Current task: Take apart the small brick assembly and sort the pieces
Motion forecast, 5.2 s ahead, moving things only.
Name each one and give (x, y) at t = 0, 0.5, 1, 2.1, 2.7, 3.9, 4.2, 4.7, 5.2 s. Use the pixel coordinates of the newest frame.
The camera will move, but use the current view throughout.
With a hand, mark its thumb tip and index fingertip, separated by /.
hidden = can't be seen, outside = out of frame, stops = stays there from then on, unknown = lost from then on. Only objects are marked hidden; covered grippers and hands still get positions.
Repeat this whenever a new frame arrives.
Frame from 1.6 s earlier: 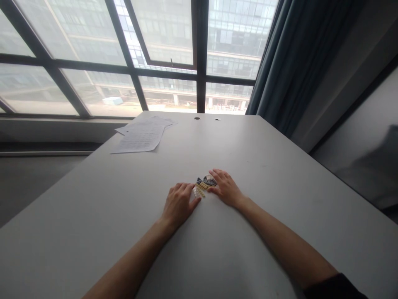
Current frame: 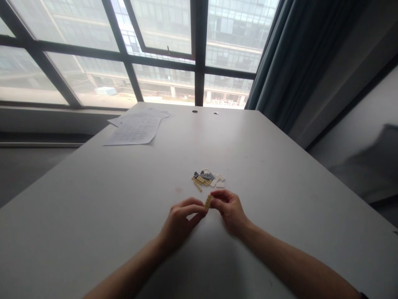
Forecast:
wide long tan plate: (208, 202) (209, 202) (202, 205) (197, 208) (194, 206) stops
narrow tan strip: (198, 186) (198, 186) (198, 186) (198, 186) (198, 187) (212, 180) (207, 193) (198, 205) (198, 204)
left hand: (205, 214)/(208, 215) (204, 212)/(205, 211) (197, 200)/(199, 196) (197, 215)/(198, 199) (194, 213)/(194, 197) stops
right hand: (211, 201)/(213, 195) (213, 198)/(215, 197) (204, 216)/(210, 210) (199, 202)/(202, 197) (205, 198)/(199, 191) (220, 176)/(207, 186) (207, 201)/(206, 190) (198, 213)/(197, 197) (197, 213)/(197, 197)

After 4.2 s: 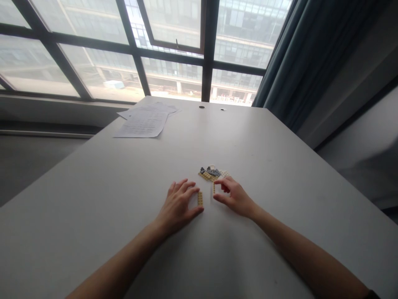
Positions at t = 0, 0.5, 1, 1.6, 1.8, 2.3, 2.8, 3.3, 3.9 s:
narrow tan strip: (214, 189) (204, 199) stops
narrow tan strip: (205, 178) (205, 178) (205, 178) (205, 178) (204, 177) (201, 176) (203, 179) (219, 178) (207, 198)
right hand: (213, 196)/(213, 185) (204, 208)/(203, 192) (203, 208)/(203, 192) (208, 178)/(196, 170) (205, 179)/(197, 175) (206, 178)/(196, 175) (207, 184)/(198, 175) (226, 181)/(210, 175) (210, 205)/(206, 191)

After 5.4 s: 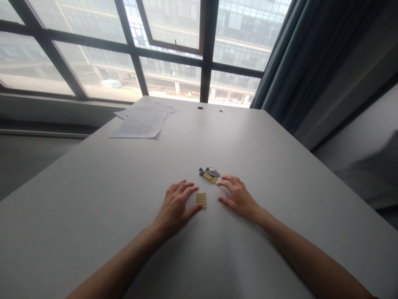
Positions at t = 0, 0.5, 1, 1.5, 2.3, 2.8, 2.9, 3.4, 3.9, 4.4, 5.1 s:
medium tan plate: (207, 177) (207, 176) (204, 175) (216, 187) (216, 191) (217, 193) (218, 194) (220, 196) stops
left hand: (199, 204)/(199, 190) (213, 179)/(206, 174) (206, 179)/(206, 172) (217, 190)/(218, 182) (214, 194)/(215, 186) (216, 197)/(215, 187) (212, 194)/(213, 186) (202, 206)/(204, 198) (204, 177)/(214, 176) (208, 180)/(212, 176) (210, 182)/(214, 176)
right hand: (221, 198)/(218, 185) (227, 192)/(224, 183) (227, 191)/(224, 184) (221, 186)/(213, 187) (220, 194)/(218, 189) (214, 201)/(217, 188) (214, 202)/(219, 188) (216, 204)/(222, 193) (221, 202)/(222, 190) (226, 201)/(220, 191) (226, 201)/(220, 190)

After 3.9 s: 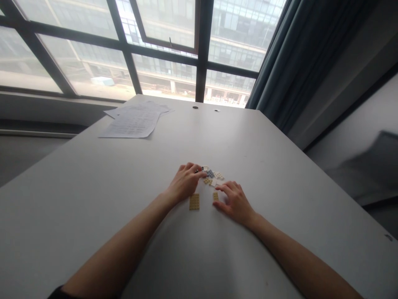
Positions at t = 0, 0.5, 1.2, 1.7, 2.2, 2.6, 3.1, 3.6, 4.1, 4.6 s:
medium tan plate: (215, 197) (215, 197) (215, 196) (215, 196) (215, 195) (214, 196) (212, 191) (209, 195) (209, 197) (207, 199)
dark gray strip: hidden hidden (205, 177) (189, 167) (209, 195) (211, 196) (211, 199) (214, 195) (212, 197) (211, 199)
left hand: (198, 177)/(207, 176) (202, 181)/(205, 176) (204, 183)/(208, 176) (183, 165)/(198, 170) (209, 200)/(212, 191) (212, 201)/(214, 192) (202, 195)/(206, 187) (208, 202)/(208, 191) (206, 202)/(207, 195) (205, 203)/(206, 196)

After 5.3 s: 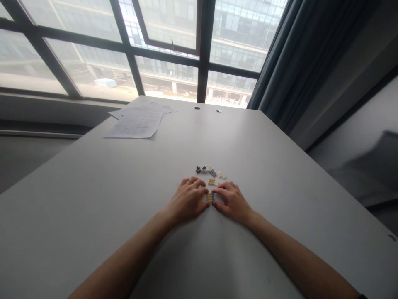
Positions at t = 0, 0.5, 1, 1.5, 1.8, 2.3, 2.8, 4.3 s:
left hand: (208, 203)/(209, 196) (208, 203)/(209, 195) (208, 203)/(210, 195) (208, 203)/(209, 196) (208, 203)/(209, 195) (209, 197)/(206, 186) (189, 178)/(189, 177) (191, 179)/(191, 179)
right hand: (215, 204)/(212, 192) (215, 203)/(212, 191) (219, 201)/(212, 191) (216, 202)/(212, 192) (216, 203)/(212, 192) (217, 200)/(214, 188) (211, 185)/(212, 178) (215, 183)/(213, 179)

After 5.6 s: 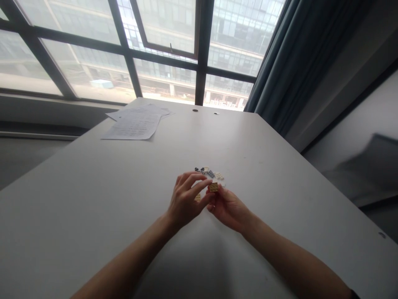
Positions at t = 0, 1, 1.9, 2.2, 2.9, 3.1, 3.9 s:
short tan plate: (213, 188) (213, 211) stops
left hand: (211, 192)/(211, 184) (205, 215)/(205, 205) (209, 235)/(213, 220) (209, 233)/(213, 217) (198, 208)/(200, 206) (194, 201)/(196, 201) (213, 186)/(217, 180)
right hand: (219, 184)/(212, 187) (213, 213)/(212, 209) (216, 217)/(213, 216) (217, 217)/(213, 214) (225, 200)/(219, 193) (226, 195)/(220, 189) (227, 192)/(220, 184)

